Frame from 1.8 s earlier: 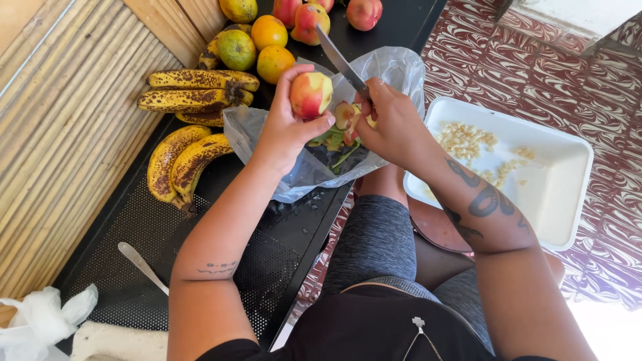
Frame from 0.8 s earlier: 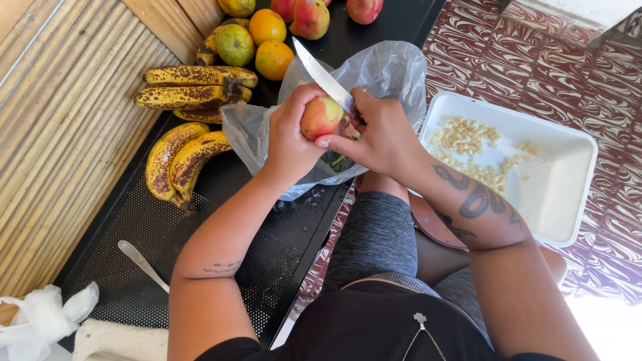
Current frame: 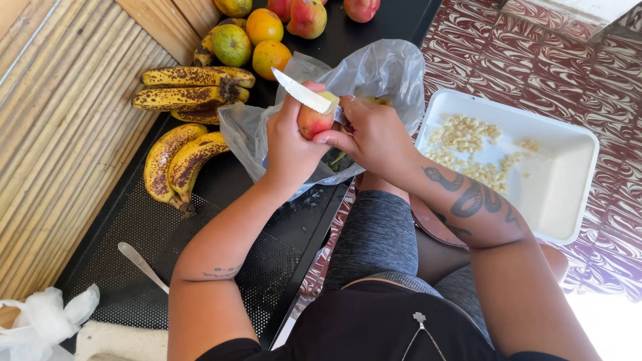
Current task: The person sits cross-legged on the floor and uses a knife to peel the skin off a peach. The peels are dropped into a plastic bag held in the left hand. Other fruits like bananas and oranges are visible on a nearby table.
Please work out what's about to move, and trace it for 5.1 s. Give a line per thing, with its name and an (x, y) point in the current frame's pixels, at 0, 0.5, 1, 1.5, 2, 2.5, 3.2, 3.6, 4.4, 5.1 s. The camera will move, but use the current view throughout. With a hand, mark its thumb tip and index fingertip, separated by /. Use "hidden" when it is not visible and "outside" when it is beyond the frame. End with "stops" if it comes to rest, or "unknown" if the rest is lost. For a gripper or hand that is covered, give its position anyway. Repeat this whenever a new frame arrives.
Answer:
red and yellow peach: (317, 116) (322, 130) (324, 122) (303, 102) (309, 101) (327, 130) (325, 121) (323, 119) (323, 110) (339, 121)
serrated knife with dark handle: (322, 104) (324, 115) (317, 123) (341, 76) (348, 81) (333, 114) (322, 124) (340, 89) (353, 80) (356, 89)
left hand: (339, 127)/(317, 88) (348, 147)/(337, 102) (344, 144)/(335, 97) (330, 116)/(314, 76) (340, 123)/(318, 83) (348, 160)/(345, 106) (343, 153)/(338, 104) (348, 142)/(335, 98) (320, 93)/(328, 92) (305, 93)/(349, 105)
right hand: (319, 137)/(345, 122) (323, 164)/(357, 137) (320, 148)/(355, 132) (351, 84)/(370, 123) (340, 113)/(368, 115) (323, 160)/(355, 126) (322, 145)/(350, 131) (351, 100)/(364, 132) (351, 121)/(353, 93) (334, 143)/(344, 108)

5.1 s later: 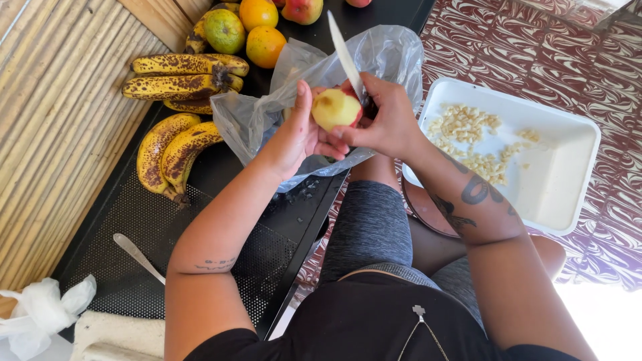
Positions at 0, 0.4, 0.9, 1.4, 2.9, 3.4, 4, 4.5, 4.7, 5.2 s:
red and yellow peach: (336, 110) (337, 117) (344, 132) (345, 137) (332, 119) (329, 116) (312, 93) (303, 95) (315, 102) (302, 94)
serrated knife with dark handle: (353, 76) (360, 76) (346, 118) (345, 126) (331, 107) (330, 113) (334, 88) (346, 85) (349, 88) (364, 79)
left hand: (300, 81)/(347, 94) (358, 139)/(346, 86) (368, 151)/(365, 109) (357, 149)/(358, 115) (345, 150)/(343, 97) (349, 145)/(347, 99) (334, 116)/(328, 76) (338, 116)/(311, 66) (341, 123)/(321, 73) (336, 102)/(283, 73)
right hand: (330, 133)/(341, 96) (360, 103)/(344, 96) (343, 161)/(373, 122) (347, 162)/(376, 129) (335, 142)/(365, 118) (333, 139)/(364, 118) (338, 97)/(364, 125) (356, 60)/(357, 112) (360, 65)/(357, 112) (354, 78)/(383, 114)

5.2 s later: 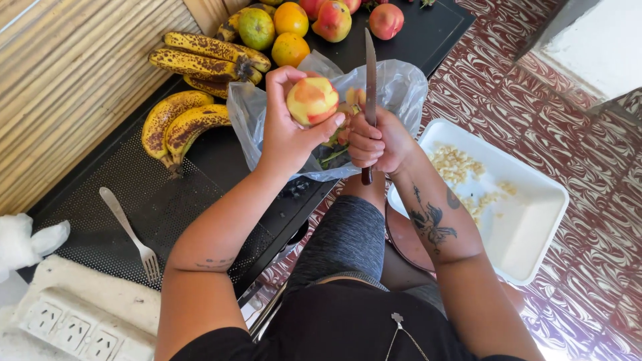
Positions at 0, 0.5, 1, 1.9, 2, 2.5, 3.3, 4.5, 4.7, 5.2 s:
red and yellow peach: (312, 100) (289, 112) (306, 122) (323, 136) (322, 134) (315, 134) (305, 124) (319, 122) (321, 123) (326, 130)
serrated knife with dark handle: (370, 102) (341, 125) (451, 222) (462, 215) (463, 203) (462, 188) (481, 188) (343, 106) (337, 104) (331, 115)
left hand: (340, 115)/(301, 78) (322, 137)/(279, 90) (336, 147)/(300, 97) (337, 158)/(322, 114) (335, 160)/(321, 111) (331, 162)/(317, 110) (322, 154)/(309, 100) (326, 145)/(315, 101) (326, 140)/(322, 102) (329, 143)/(333, 108)
right hand: (361, 99)/(379, 136) (356, 113)/(353, 158) (436, 241)/(455, 240) (446, 227)/(468, 223) (460, 216)/(461, 218) (459, 196)/(455, 197) (478, 199)/(474, 200) (351, 113)/(347, 128) (329, 143)/(353, 126) (319, 154)/(351, 131)

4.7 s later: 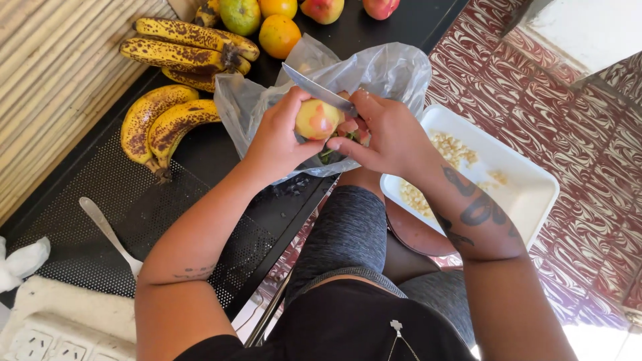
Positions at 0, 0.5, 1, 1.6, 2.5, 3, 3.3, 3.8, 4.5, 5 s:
red and yellow peach: (317, 119) (323, 127) (323, 127) (326, 131) (318, 126) (316, 131) (312, 126) (307, 121) (290, 98) (283, 105)
serrated knife with dark handle: (335, 100) (329, 112) (329, 113) (331, 118) (319, 136) (315, 121) (322, 109) (321, 109) (344, 99) (330, 118)
left hand: (323, 138)/(317, 97) (326, 140)/(330, 104) (328, 147)/(333, 102) (331, 146)/(337, 107) (323, 150)/(328, 109) (331, 157)/(330, 123) (328, 153)/(324, 108) (329, 139)/(324, 93) (321, 124)/(292, 76) (313, 110)/(275, 90)
right hand: (329, 143)/(353, 123) (317, 155)/(351, 128) (315, 152)/(351, 128) (319, 156)/(353, 129) (323, 147)/(354, 135) (325, 124)/(357, 140) (330, 106)/(354, 145) (331, 108)/(352, 151) (335, 117)/(375, 125) (319, 126)/(354, 134)

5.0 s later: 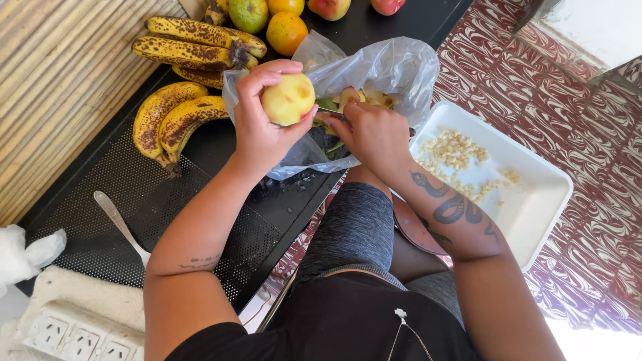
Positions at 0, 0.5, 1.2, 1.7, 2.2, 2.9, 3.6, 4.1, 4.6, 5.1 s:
red and yellow peach: (288, 98) (296, 104) (323, 123) (326, 131) (322, 121) (317, 115) (326, 133) (322, 128) (321, 122) (316, 121)
serrated knife with dark handle: (336, 113) (339, 117) (337, 117) (334, 124) (337, 126) (346, 94) (335, 122) (329, 124) (321, 137) (353, 95)
left hand: (318, 104)/(280, 83) (324, 114)/(291, 88) (333, 145)/(336, 100) (333, 154)/(340, 110) (339, 152)/(337, 100) (338, 138)/(331, 92) (333, 157)/(340, 112) (333, 155)/(338, 108) (334, 154)/(337, 111) (335, 147)/(324, 103)
right hand: (325, 121)/(360, 129) (324, 124)/(361, 132) (322, 153)/(356, 120) (329, 152)/(362, 130) (329, 148)/(365, 135) (351, 117)/(359, 115) (329, 155)/(360, 130) (328, 148)/(359, 133) (328, 143)/(352, 135) (362, 78)/(367, 135)

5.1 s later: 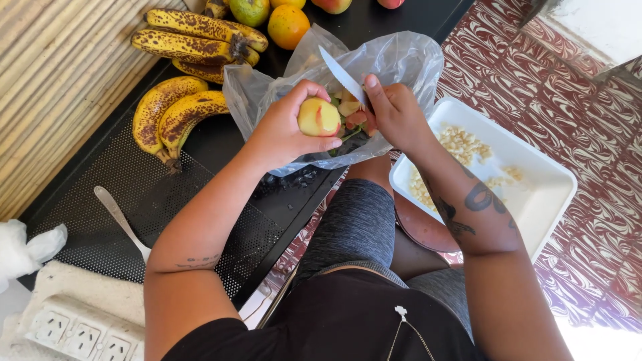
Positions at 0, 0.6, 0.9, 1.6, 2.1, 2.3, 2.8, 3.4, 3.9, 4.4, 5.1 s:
red and yellow peach: (319, 117) (326, 111) (326, 112) (332, 126) (330, 129) (329, 128) (322, 122) (317, 115) (315, 114) (322, 112) (325, 118)
serrated knife with dark handle: (356, 90) (342, 101) (350, 92) (344, 107) (338, 118) (339, 126) (338, 109) (346, 107) (350, 97) (351, 95) (344, 108)
left hand: (338, 144)/(327, 99) (342, 137)/(328, 91) (345, 133)/(328, 86) (341, 149)/(344, 104) (339, 153)/(345, 107) (339, 152)/(345, 109) (333, 145)/(332, 105) (332, 141)/(317, 98) (336, 141)/(324, 99) (342, 141)/(330, 95) (343, 141)/(320, 95)
right hand: (366, 73)/(370, 131) (329, 130)/(347, 99) (331, 134)/(347, 95) (330, 155)/(362, 119) (331, 158)/(364, 129) (330, 157)/(363, 134) (341, 119)/(371, 129) (336, 124)/(350, 118) (345, 116)/(355, 101) (332, 123)/(334, 95) (329, 146)/(353, 106)

